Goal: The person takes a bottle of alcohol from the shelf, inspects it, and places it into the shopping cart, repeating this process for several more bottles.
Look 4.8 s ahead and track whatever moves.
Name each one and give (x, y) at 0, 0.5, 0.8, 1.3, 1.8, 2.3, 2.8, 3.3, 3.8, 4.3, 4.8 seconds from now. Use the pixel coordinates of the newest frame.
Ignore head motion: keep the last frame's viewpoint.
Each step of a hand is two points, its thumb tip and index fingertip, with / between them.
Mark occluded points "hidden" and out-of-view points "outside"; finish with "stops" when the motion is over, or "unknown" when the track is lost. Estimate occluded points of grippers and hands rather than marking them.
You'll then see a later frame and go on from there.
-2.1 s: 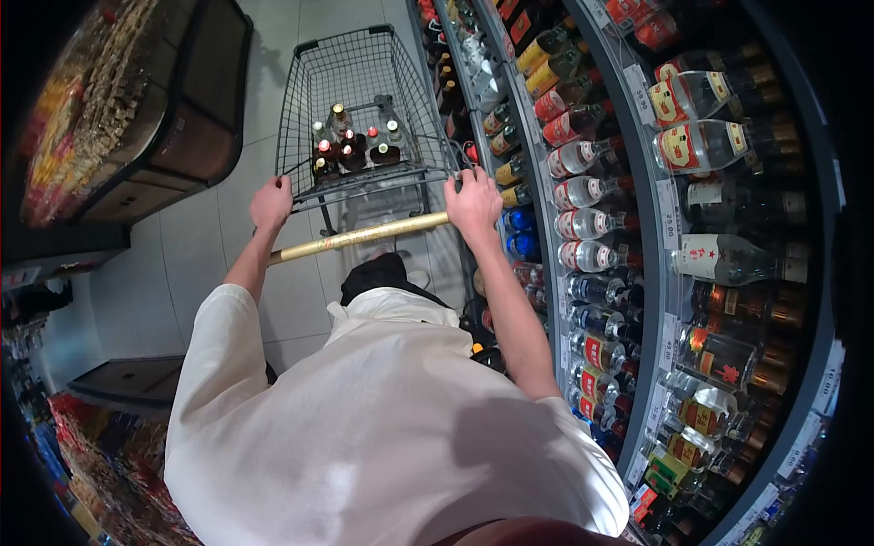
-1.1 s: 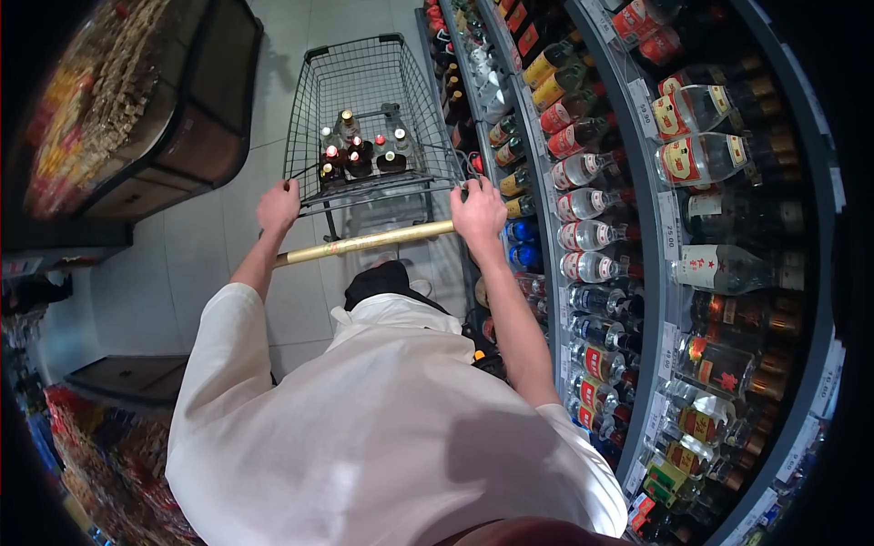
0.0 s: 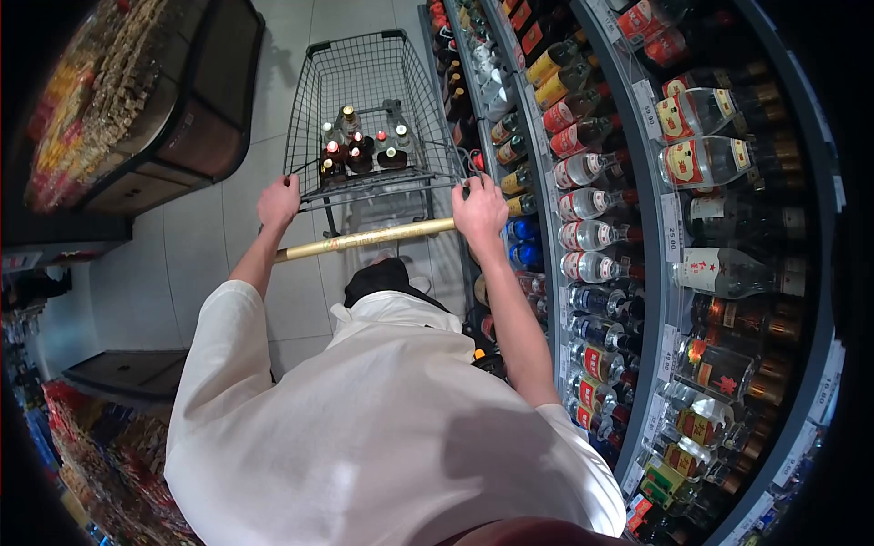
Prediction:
wire shopping cart: (366, 139) (366, 138) (367, 133) (373, 125) (370, 119) (374, 120) (372, 122) (370, 122) stops
clear gold-capped bottle with red and yellow label: (705, 423) (705, 423) (705, 423) (705, 423) (705, 423) (705, 423) (705, 423) (705, 423) (706, 428) (705, 433) (703, 454)
right hand: (461, 186)/(472, 183) (460, 183)/(471, 181) (458, 180)/(469, 179) (458, 173)/(472, 175) (460, 174)/(470, 176) (454, 175)/(469, 178) (562, 281)/(568, 251) (735, 450)/(742, 469) (743, 441)/(734, 453) (743, 438)/(738, 448) (728, 477)/(725, 488)

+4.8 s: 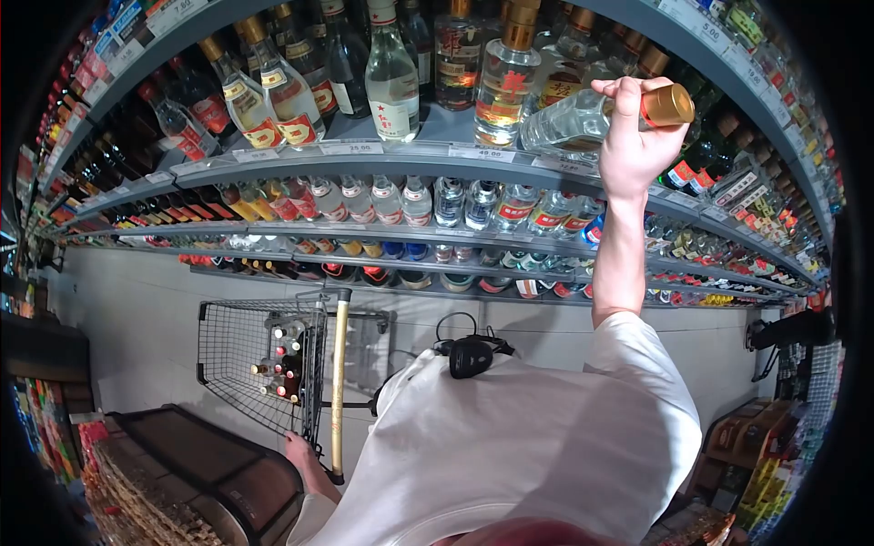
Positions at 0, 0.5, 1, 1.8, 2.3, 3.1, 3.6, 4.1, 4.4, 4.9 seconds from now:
clear gold-capped bottle with red and yellow label: (590, 120) (499, 219) (395, 273) (351, 296) (345, 293) (323, 350) (290, 363) (247, 356) (256, 347) (281, 348)
left hand: (287, 431)/(293, 435) (282, 372)/(261, 355) (401, 327)/(338, 282) (338, 335)/(300, 303) (312, 334)/(290, 305) (268, 400)/(255, 370) (224, 412)/(256, 376) (226, 352)/(232, 350) (237, 336)/(242, 342) (260, 338)/(264, 342)
right hand: (623, 81)/(642, 83) (561, 138)/(548, 127) (387, 231)/(364, 205) (341, 324)/(330, 298) (329, 328)/(324, 311) (332, 379)/(309, 352) (285, 352)/(254, 347) (303, 333)/(290, 313) (305, 332)/(302, 316) (309, 329)/(307, 318)

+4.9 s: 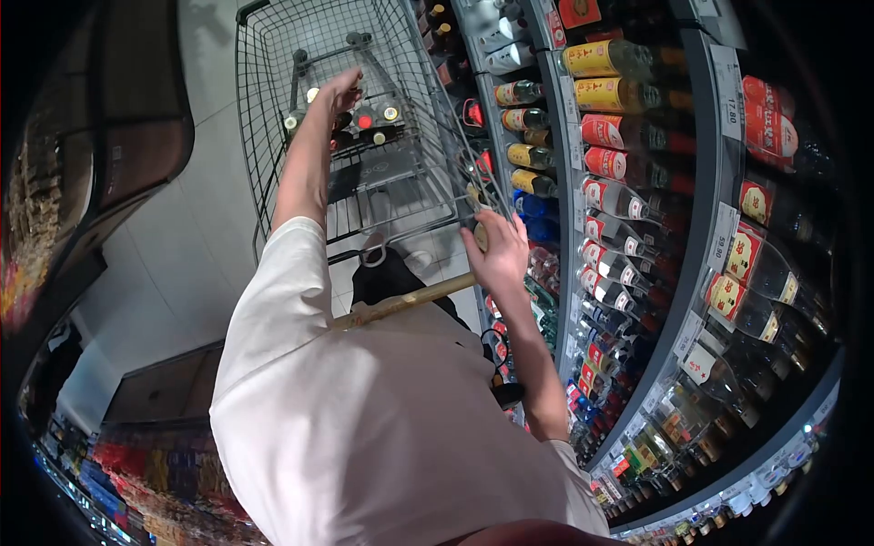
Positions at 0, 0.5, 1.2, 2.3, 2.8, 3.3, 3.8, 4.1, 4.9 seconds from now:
left hand: (363, 76)/(360, 84) (359, 78)/(355, 88) (357, 81)/(355, 90) (347, 103)/(343, 101) (411, 251)/(405, 225) (419, 248)/(411, 234) (408, 237)/(391, 235) stops
right hand: (468, 231)/(480, 219) (464, 231)/(476, 220) (459, 233)/(471, 222) (461, 235)/(471, 223) (463, 237)/(474, 223) (530, 329)/(538, 315) (588, 409)/(596, 402) (626, 464)/(634, 466) (667, 477)/(665, 479)

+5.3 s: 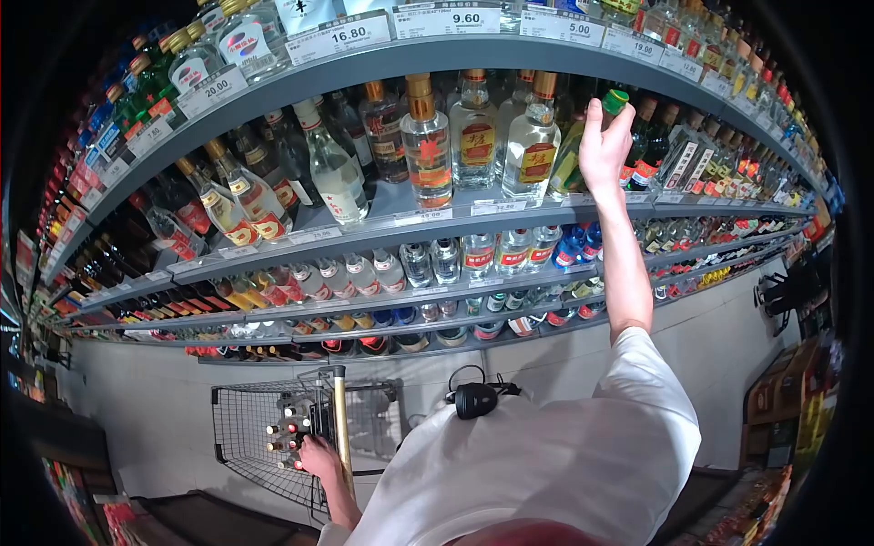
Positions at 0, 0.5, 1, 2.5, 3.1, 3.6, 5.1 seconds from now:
wire shopping cart: (279, 433) (285, 440) (285, 440) (286, 459) (283, 449) stops
green-capped bottle of pale yellow liquor: (580, 153) (622, 193) (408, 340) (241, 426) (236, 395) (279, 408) (295, 407)
left hand: (316, 438)/(313, 445) (305, 427)/(288, 422) (438, 388)/(356, 360) (325, 509)/(323, 518) stops
right hand: (591, 100)/(605, 102) (678, 171)/(674, 153) (363, 338)/(352, 318) (203, 442)/(204, 431) (214, 407)/(211, 392) (261, 413)/(253, 405) (275, 413)/(276, 412)

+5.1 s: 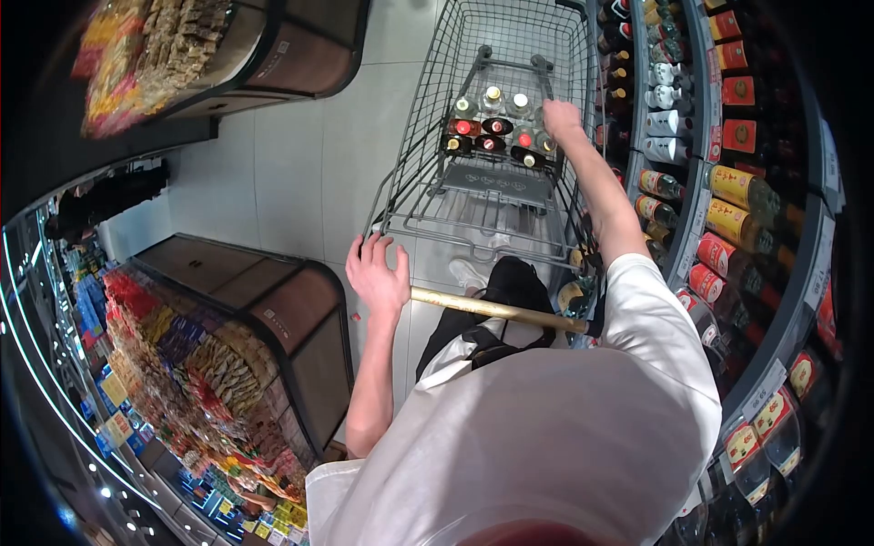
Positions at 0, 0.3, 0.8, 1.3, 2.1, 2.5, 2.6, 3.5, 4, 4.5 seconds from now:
wire shopping cart: (498, 139) (498, 139) (497, 122) (499, 119) (497, 134) (492, 147) (490, 151) (492, 203) (497, 221) (500, 222)
left hand: (398, 249)/(389, 240) (398, 248)/(388, 240) (397, 250)/(386, 242) (398, 259)/(392, 249) (402, 299)/(393, 299) (398, 315)/(390, 312) (398, 319)/(390, 316) (404, 354)/(395, 341) (407, 363)/(392, 350) (407, 374)/(394, 363)
right hand: (549, 113)/(549, 111) (547, 117)/(545, 111) (546, 132)/(551, 111) (553, 200)/(570, 171) (524, 326)/(538, 320) (516, 337)/(532, 331) (514, 341)/(529, 336) (501, 387)/(515, 382) (490, 401)/(510, 395) (523, 524)/(535, 523)

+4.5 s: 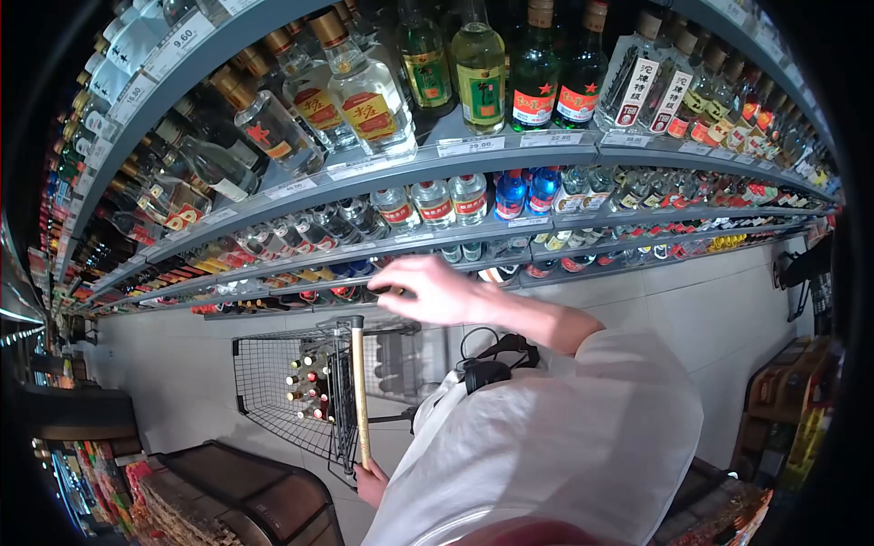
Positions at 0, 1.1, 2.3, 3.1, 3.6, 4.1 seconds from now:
dark green bottle with red star label: (535, 82) (534, 82) (581, 209) (463, 287) (336, 364) (299, 402)
left hand: (370, 460)/(367, 469) (368, 459)/(367, 472) (355, 423)/(336, 416) (448, 354)/(401, 309) (281, 402)/(275, 386) (265, 446)/(273, 443)
right hand: (389, 303)/(380, 285) (543, 29)/outside (640, 170)/(632, 118) (460, 332)/(440, 302) (343, 396)/(316, 367) (303, 406)/(265, 388)

